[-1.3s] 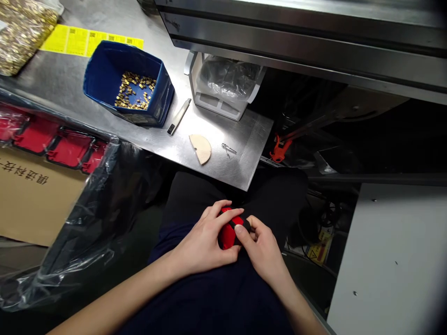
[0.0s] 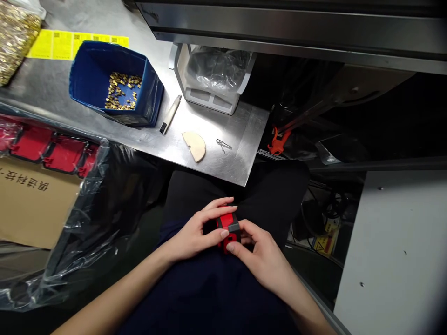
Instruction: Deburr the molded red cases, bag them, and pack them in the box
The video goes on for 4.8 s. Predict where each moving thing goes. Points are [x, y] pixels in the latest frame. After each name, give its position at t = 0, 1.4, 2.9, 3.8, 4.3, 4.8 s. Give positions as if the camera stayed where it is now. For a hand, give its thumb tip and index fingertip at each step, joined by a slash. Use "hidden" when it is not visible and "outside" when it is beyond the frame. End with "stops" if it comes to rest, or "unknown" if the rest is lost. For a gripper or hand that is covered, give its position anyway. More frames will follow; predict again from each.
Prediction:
red and black molded case: [228, 230] [228, 204] [226, 192] [164, 200] [164, 198] [151, 199]
left hand: [230, 235]/[239, 210] [223, 177]/[234, 180] [195, 189]/[214, 182] [148, 183]/[182, 171] [148, 184]/[181, 170] [127, 192]/[151, 165]
right hand: [228, 244]/[226, 239] [229, 212]/[222, 210] [240, 198]/[236, 193] [213, 186]/[205, 185] [196, 185]/[190, 185] [159, 194]/[158, 197]

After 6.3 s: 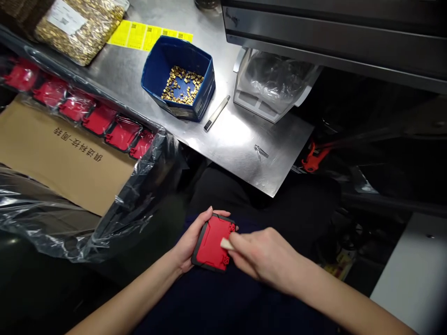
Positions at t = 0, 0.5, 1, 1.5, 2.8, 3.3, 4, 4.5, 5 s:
red and black molded case: [214, 243] [213, 244] [209, 239] [205, 237] [204, 234] [204, 235] [189, 230] [205, 227] [221, 229]
beige half-round scraper: [227, 244] [226, 245] [225, 241] [218, 237] [218, 228] [208, 233] [231, 152] stops
orange air blow gun: [314, 158] [314, 158] [314, 158] [314, 158] [314, 158] [314, 158] [309, 161] [306, 163] [273, 237]
left hand: [215, 209]/[229, 216] [214, 209]/[228, 213] [213, 207]/[227, 212] [212, 205]/[226, 211] [210, 202]/[225, 210] [215, 203]/[225, 215] [173, 203]/[203, 199] [186, 200]/[212, 199] [211, 214]/[220, 200]
right hand: [226, 249]/[232, 252] [225, 249]/[233, 253] [220, 243]/[228, 248] [215, 240]/[223, 246] [216, 236]/[222, 241] [209, 242]/[221, 243] [282, 139]/[278, 134] [314, 162]/[306, 150] [290, 240]/[289, 238]

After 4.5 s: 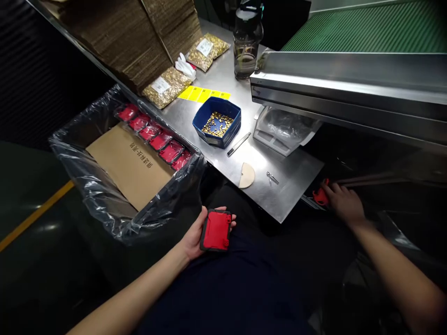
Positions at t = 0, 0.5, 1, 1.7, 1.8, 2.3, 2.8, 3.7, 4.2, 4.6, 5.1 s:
red and black molded case: [217, 231] [232, 236] [232, 241] [242, 228] [252, 237] [244, 231] [243, 224] [282, 198] [288, 198] stops
orange air blow gun: [321, 195] [277, 258] [293, 252] [294, 253] [279, 246] [323, 203] [325, 189] [333, 187] stops
small clear plastic bag: hidden hidden hidden hidden hidden hidden hidden hidden hidden [289, 122] [273, 168]
left hand: [206, 205]/[226, 210] [224, 219]/[233, 212] [225, 257]/[246, 216] [233, 243]/[252, 205] [233, 247]/[259, 216] [240, 217]/[241, 208] [239, 209]/[238, 203] [287, 142]/[284, 140] [285, 128]/[282, 130] [299, 127]/[296, 129] [263, 154]/[253, 162]
right hand: [330, 196]/[322, 184] [294, 266]/[294, 264] [311, 266]/[311, 269] [308, 272]/[311, 274] [297, 263]/[301, 261] [334, 199]/[324, 194] [336, 191]/[325, 177] [281, 196]/[277, 207] [311, 206]/[302, 216] [301, 212]/[293, 221] [306, 216]/[296, 216]

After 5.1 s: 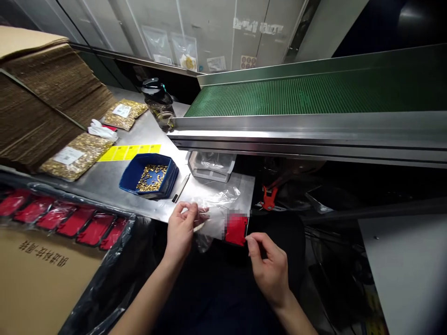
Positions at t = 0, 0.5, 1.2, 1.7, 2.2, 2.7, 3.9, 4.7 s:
red and black molded case: [236, 229] [236, 229] [236, 229] [235, 229] [241, 256] [245, 264] [245, 238] [233, 225]
small clear plastic bag: [213, 208] [229, 254] [209, 266] [218, 263] [228, 251] [233, 234] [239, 230] [235, 225]
left hand: [198, 202]/[195, 209] [222, 250]/[206, 251] [197, 281]/[199, 275] [207, 266]/[201, 275] [219, 245]/[213, 258] [232, 247]/[229, 259] [247, 265]/[251, 268] [226, 225]/[221, 229]
right hand: [249, 243]/[244, 245] [234, 243]/[242, 252] [214, 251]/[220, 272] [235, 240]/[231, 241] [253, 278]/[250, 272] [252, 280]/[253, 283] [253, 249]/[246, 245] [241, 216]/[239, 210]

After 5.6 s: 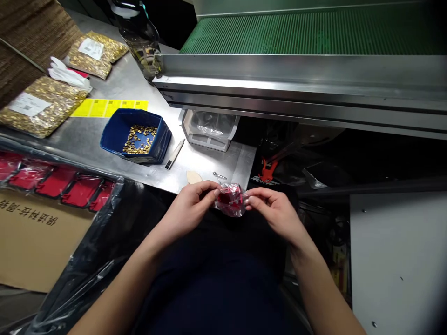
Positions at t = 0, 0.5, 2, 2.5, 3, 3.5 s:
red and black molded case: [230, 199] [230, 207] [203, 271] [110, 284] outside [53, 243]
small clear plastic bag: [230, 199] [232, 206] [203, 268] [111, 280] outside [52, 242]
left hand: [223, 191]/[228, 195] [236, 225]/[238, 187] [195, 302]/[212, 247] [192, 303]/[209, 287] outside [78, 235]/[84, 220]
right hand: [249, 199]/[244, 197] [239, 196]/[239, 202] [212, 285]/[209, 284] unknown

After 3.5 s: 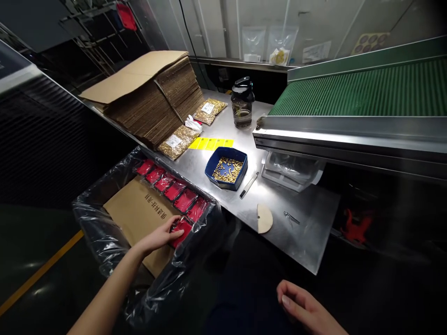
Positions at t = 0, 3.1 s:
red and black molded case: [180, 232] [190, 233]
small clear plastic bag: [180, 231] [191, 232]
left hand: [184, 229]/[184, 217] [262, 206]/[256, 206]
right hand: [280, 297]/[281, 307] [321, 284]/[310, 278]

